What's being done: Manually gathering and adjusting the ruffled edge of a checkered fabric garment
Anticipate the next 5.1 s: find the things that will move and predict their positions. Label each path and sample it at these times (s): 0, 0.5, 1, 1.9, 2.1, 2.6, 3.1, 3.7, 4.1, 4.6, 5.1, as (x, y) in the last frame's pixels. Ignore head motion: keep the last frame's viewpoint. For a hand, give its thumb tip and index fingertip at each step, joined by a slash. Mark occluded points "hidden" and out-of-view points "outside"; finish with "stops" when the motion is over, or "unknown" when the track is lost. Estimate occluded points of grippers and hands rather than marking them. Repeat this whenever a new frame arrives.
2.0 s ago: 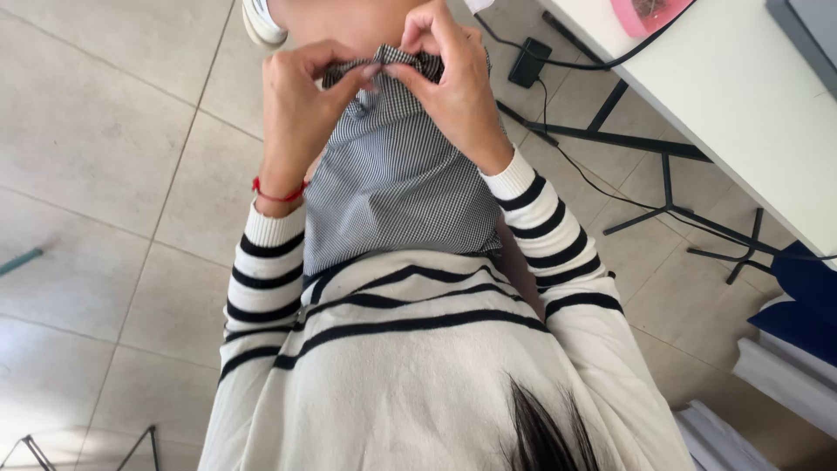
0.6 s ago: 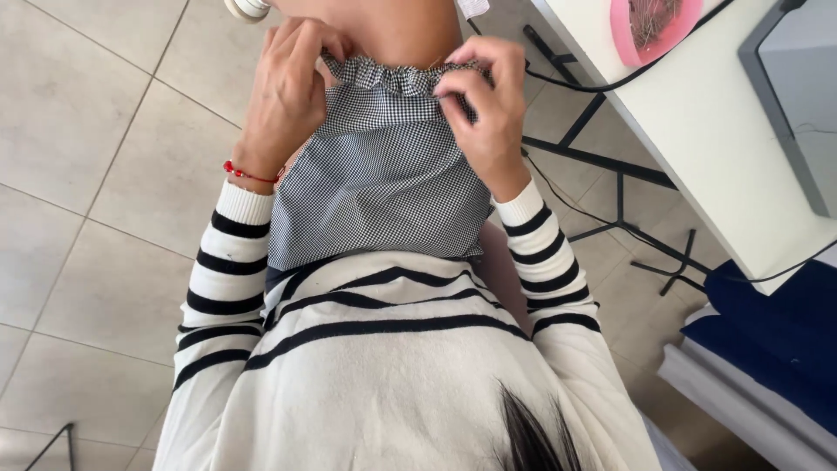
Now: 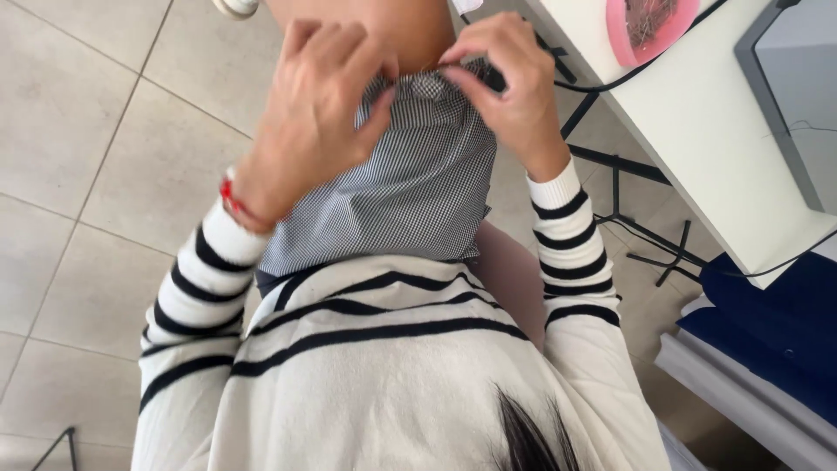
black-and-white checkered ruffled garment: (392, 173) (404, 176) (393, 178) (393, 178) (395, 177) (390, 184) (383, 174) (370, 169) (365, 173) (378, 164) (399, 165)
left hand: (389, 87)/(385, 73) (411, 107)/(385, 99) (388, 109)/(384, 114) (366, 105)/(361, 123) (369, 95)/(358, 81) (389, 116)/(382, 118) (305, 83)/(323, 66) (293, 60)/(321, 67) (362, 90)/(395, 55) (365, 60)/(359, 68) (403, 82)/(400, 42)
right hand: (440, 65)/(453, 58) (422, 81)/(427, 75) (398, 95)/(410, 97) (396, 93)/(411, 91) (445, 69)/(458, 41) (480, 102)/(480, 95) (431, 79)/(456, 49) (412, 66)/(401, 74) (405, 66)/(399, 72) (425, 61)/(425, 65) (444, 74)/(455, 50)

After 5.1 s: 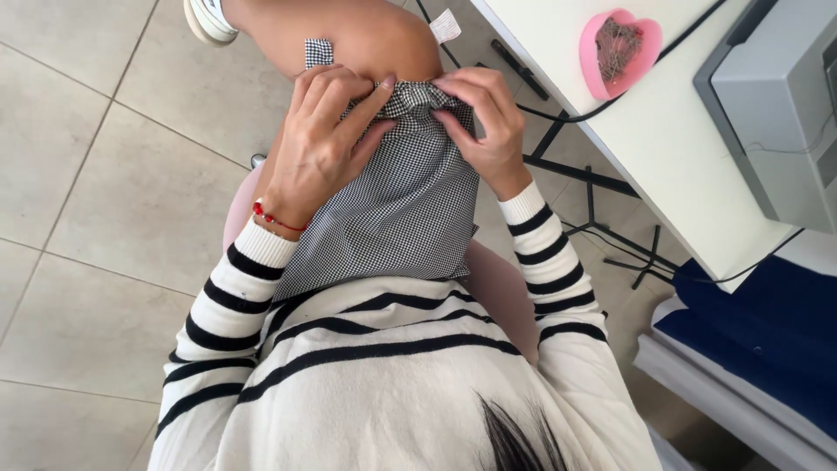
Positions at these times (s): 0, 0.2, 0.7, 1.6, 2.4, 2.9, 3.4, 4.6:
black-and-white checkered ruffled garment: (392, 194) (397, 197) (398, 213) (391, 209) (380, 201) (385, 217) (386, 204) (395, 186)
left hand: (396, 116)/(393, 80) (392, 113)/(391, 87) (386, 146)/(375, 133) (278, 107)/(276, 126) (312, 130)/(303, 129) (313, 148)/(328, 131) (315, 122)/(316, 116) (390, 87)/(382, 59)
right hand: (432, 105)/(443, 84) (425, 112)/(437, 83) (436, 148)/(428, 111) (485, 151)/(467, 144) (493, 118)/(485, 126) (565, 173)/(571, 194) (473, 110)/(459, 90) (388, 106)/(396, 88)

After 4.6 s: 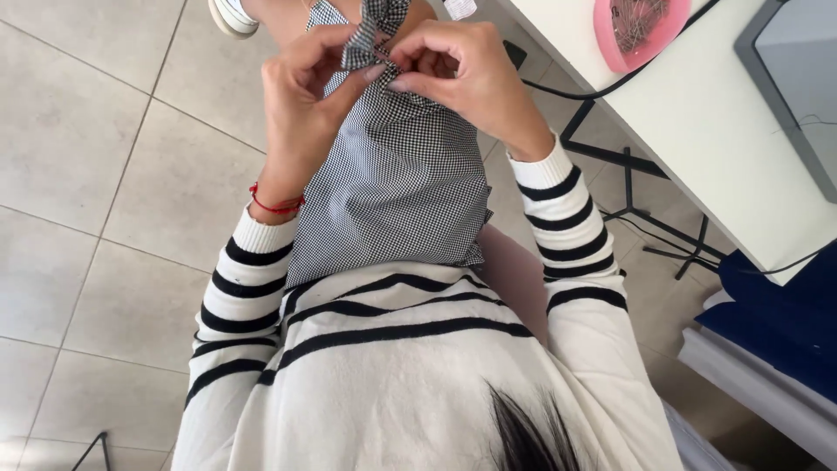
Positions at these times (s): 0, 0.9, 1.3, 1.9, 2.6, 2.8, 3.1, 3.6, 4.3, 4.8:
left hand: (386, 65)/(375, 36) (379, 45)/(375, 37) (352, 22)/(352, 20) (361, 32)/(351, 28) (321, 15)/(310, 17) (310, 37)/(312, 9) (310, 24)/(309, 15) (313, 29)/(310, 27) (305, 22)/(301, 34) (294, 22)/(297, 42)
right hand: (386, 86)/(394, 67) (385, 60)/(389, 63) (370, 59)/(376, 46) (363, 52)/(372, 49) (359, 64)/(361, 55) (351, 67)/(345, 45) (344, 71)/(353, 59) (330, 62)/(346, 60) (322, 56)/(339, 57) (317, 57)/(325, 46)

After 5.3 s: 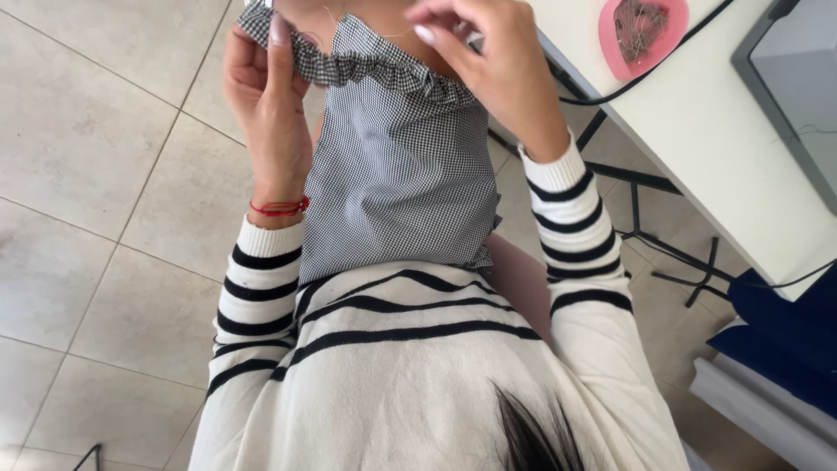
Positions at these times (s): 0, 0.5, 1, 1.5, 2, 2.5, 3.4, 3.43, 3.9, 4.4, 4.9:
black-and-white checkered ruffled garment: (399, 167) (387, 172) (392, 176) (440, 185) (426, 202) (439, 179) (432, 184) (432, 184) (440, 176) (435, 193) (430, 190)
left hand: (276, 25)/(284, 29) outside/(297, 8) (421, 75)/(385, 44) (452, 232)/(431, 230) (415, 182)/(426, 147) (420, 168)/(422, 168) (416, 180)/(425, 161) (414, 178)/(426, 161) (412, 164)/(420, 170) (419, 153)/(415, 148) (433, 154)/(409, 147)
right hand: (423, 23)/(409, 21) (421, 112)/(415, 89) (467, 119)/(480, 97) (551, 118)/(552, 120) (469, 159)/(449, 162) (440, 161)/(444, 172) (432, 198)/(434, 181) (430, 199)/(432, 181) (421, 189)/(432, 189) (425, 170)/(420, 116) (424, 147)/(440, 135)

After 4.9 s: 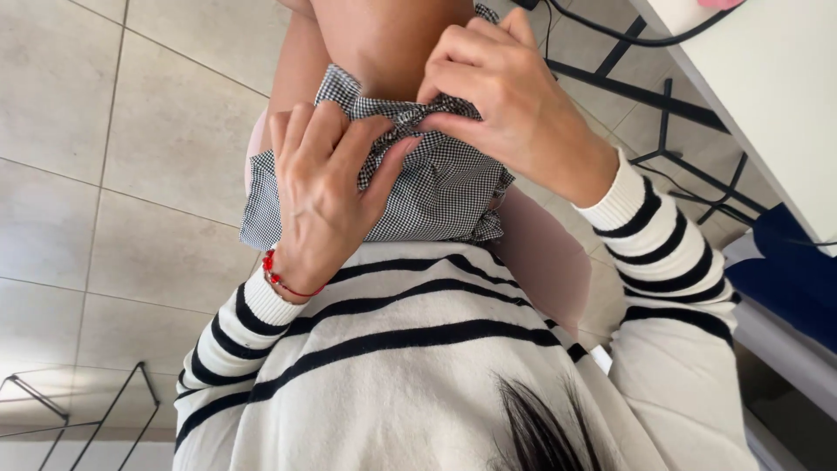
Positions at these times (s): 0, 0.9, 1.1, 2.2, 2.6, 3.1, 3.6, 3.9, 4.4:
black-and-white checkered ruffled garment: (418, 181) (414, 178) (410, 178) (405, 181) (403, 180) (400, 179) (400, 179) (395, 178) (378, 193)
left hand: (420, 138)/(388, 127) (422, 109)/(407, 106) (399, 105)/(409, 105) (401, 119)/(399, 110) (396, 120)/(395, 126) (385, 109)/(384, 101) (358, 102)/(347, 97) (322, 124)/(346, 118) (290, 150)/(287, 135)
right hand: (410, 117)/(430, 103) (429, 101)/(429, 97) (427, 114)/(419, 95) (419, 105)/(423, 102) (416, 102)/(421, 99) (416, 96)/(423, 97) (413, 98)/(421, 97) (414, 97)/(423, 96) (353, 156)/(348, 67)

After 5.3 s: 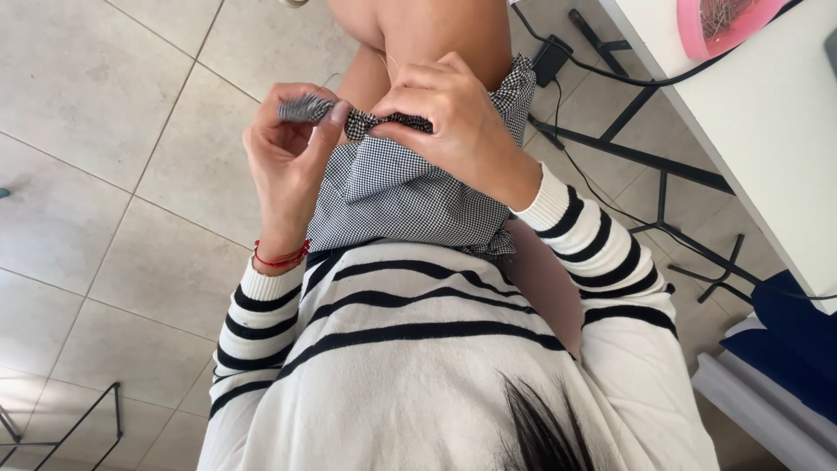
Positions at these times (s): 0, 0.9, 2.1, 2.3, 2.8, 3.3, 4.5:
black-and-white checkered ruffled garment: (412, 190) (418, 184) (421, 177) (419, 174) (438, 178) stops
left hand: (346, 106)/(333, 108) (371, 139)/(377, 127) (280, 56)/(306, 68) (355, 78)/(360, 67) (473, 122)/(466, 97) (486, 115)/(468, 108) (445, 108)/(438, 101)
right hand: (367, 135)/(373, 115) (353, 82)/(360, 77) unknown

